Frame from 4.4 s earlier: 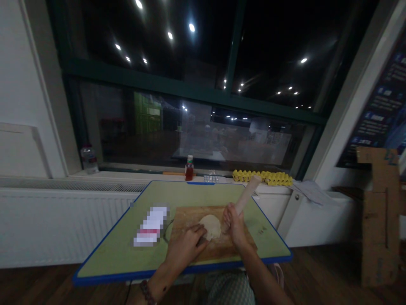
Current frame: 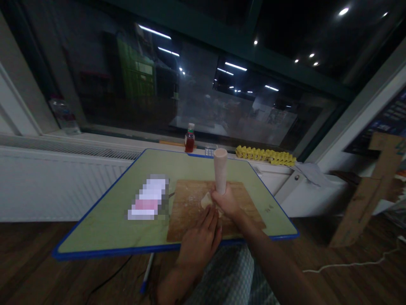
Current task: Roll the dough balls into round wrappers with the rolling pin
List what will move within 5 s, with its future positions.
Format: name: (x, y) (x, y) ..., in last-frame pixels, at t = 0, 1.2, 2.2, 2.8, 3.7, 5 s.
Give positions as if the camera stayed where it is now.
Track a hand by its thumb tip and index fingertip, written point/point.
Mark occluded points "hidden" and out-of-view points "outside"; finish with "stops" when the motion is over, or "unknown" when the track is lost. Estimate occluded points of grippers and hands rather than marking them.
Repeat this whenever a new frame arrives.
wooden rolling pin: (220, 180) (220, 187) (210, 190) (239, 175) (212, 199) (212, 192)
flat round dough wrapper: (208, 202) (208, 199) (205, 201) (216, 202) (219, 206) (219, 206)
left hand: (218, 226)/(219, 213) (216, 223)/(216, 211) (216, 223)/(217, 215) (210, 219)/(217, 204) (210, 183)/(204, 174) (210, 178)/(205, 165)
right hand: (211, 194)/(214, 195) (212, 199)/(215, 198) (208, 202)/(210, 203) (235, 181)/(237, 184) (222, 184)/(222, 182) (220, 181)/(220, 174)

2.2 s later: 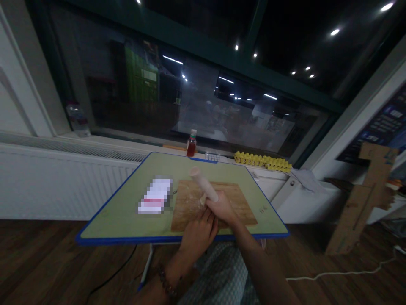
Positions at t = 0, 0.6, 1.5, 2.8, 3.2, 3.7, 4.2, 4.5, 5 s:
wooden rolling pin: (209, 191) (236, 178) (211, 200) (211, 194) (212, 198) (215, 209) (224, 181) stops
flat round dough wrapper: (205, 201) (215, 200) (217, 203) (217, 203) (217, 203) (217, 203) (217, 203) (215, 200) (208, 196)
left hand: (215, 220)/(215, 214) (210, 215)/(216, 202) (210, 184)/(205, 177) (209, 180)/(206, 168) (211, 187)/(206, 176) (212, 213)/(218, 195) (202, 183)/(203, 174) (210, 195)/(213, 187) (206, 188)/(203, 188)
right hand: (207, 201)/(210, 202) (232, 184)/(235, 186) (221, 186)/(221, 184) (219, 183)/(219, 177) (219, 187)/(217, 182) (222, 212)/(218, 199) (230, 189)/(229, 187) stops

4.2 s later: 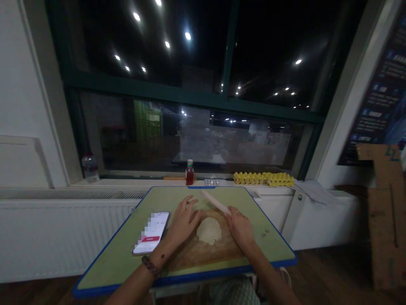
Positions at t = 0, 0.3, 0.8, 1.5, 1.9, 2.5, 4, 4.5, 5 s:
wooden rolling pin: (222, 208) (225, 211) (225, 210) (214, 217) (213, 230) (213, 228) (211, 229) (211, 224) (212, 224)
left hand: (198, 214)/(199, 204) (209, 226)/(212, 216) (204, 219)/(201, 219) (192, 217)/(190, 221) (199, 212)/(198, 208) (201, 209)/(200, 204) (198, 215)/(199, 207) (198, 207)/(196, 202) (198, 206)/(196, 204)
right hand: (228, 217)/(228, 213) (229, 216)/(228, 213) (229, 216)/(228, 213) (221, 223)/(218, 216) (214, 235)/(210, 228) unknown

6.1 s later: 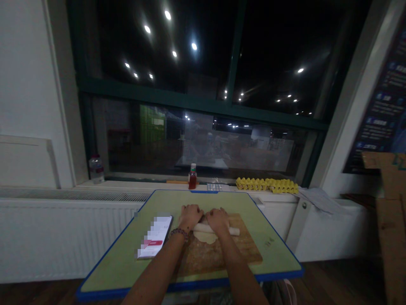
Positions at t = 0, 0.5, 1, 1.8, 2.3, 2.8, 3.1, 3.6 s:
wooden rolling pin: (214, 229) (214, 230) (214, 230) (214, 231) (214, 231) (214, 237) (213, 236) (214, 231)
left hand: (201, 211)/(199, 215) (201, 212)/(199, 215) (201, 213)/(199, 215) (201, 213)/(199, 215) (202, 214)/(199, 217) (199, 220)/(201, 215) (200, 222)/(200, 212) (202, 211)/(201, 200)

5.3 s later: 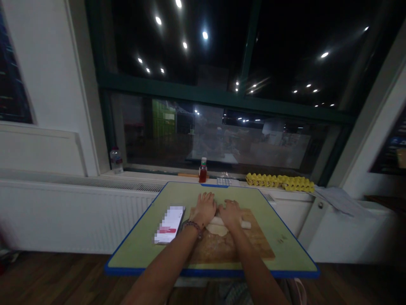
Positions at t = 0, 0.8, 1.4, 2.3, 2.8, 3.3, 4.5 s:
wooden rolling pin: (225, 222) (224, 232) (224, 230) (224, 228) (224, 229) (224, 223) (224, 218)
left hand: (214, 202)/(214, 195) (213, 219)/(217, 210) (213, 216)/(217, 207) (217, 210)/(215, 201) (214, 212)/(215, 208) (214, 205)/(213, 201) (218, 207)/(217, 207)
right hand: (222, 205)/(225, 201) (220, 221)/(219, 207) (218, 218)/(219, 208) (221, 215)/(220, 208) (219, 216)/(217, 210) (220, 208)/(217, 206) (216, 223)/(219, 209)

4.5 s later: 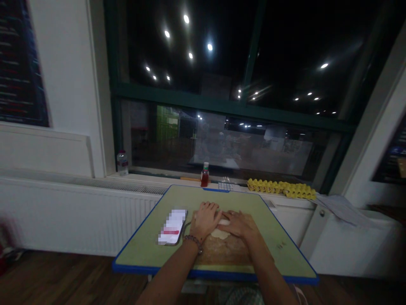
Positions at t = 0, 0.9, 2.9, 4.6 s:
wooden rolling pin: (225, 223) (225, 223) (234, 216) (231, 222)
right hand: (218, 227)/(220, 214) (220, 225)/(220, 217) (230, 216)/(231, 212) (231, 223)/(229, 215)

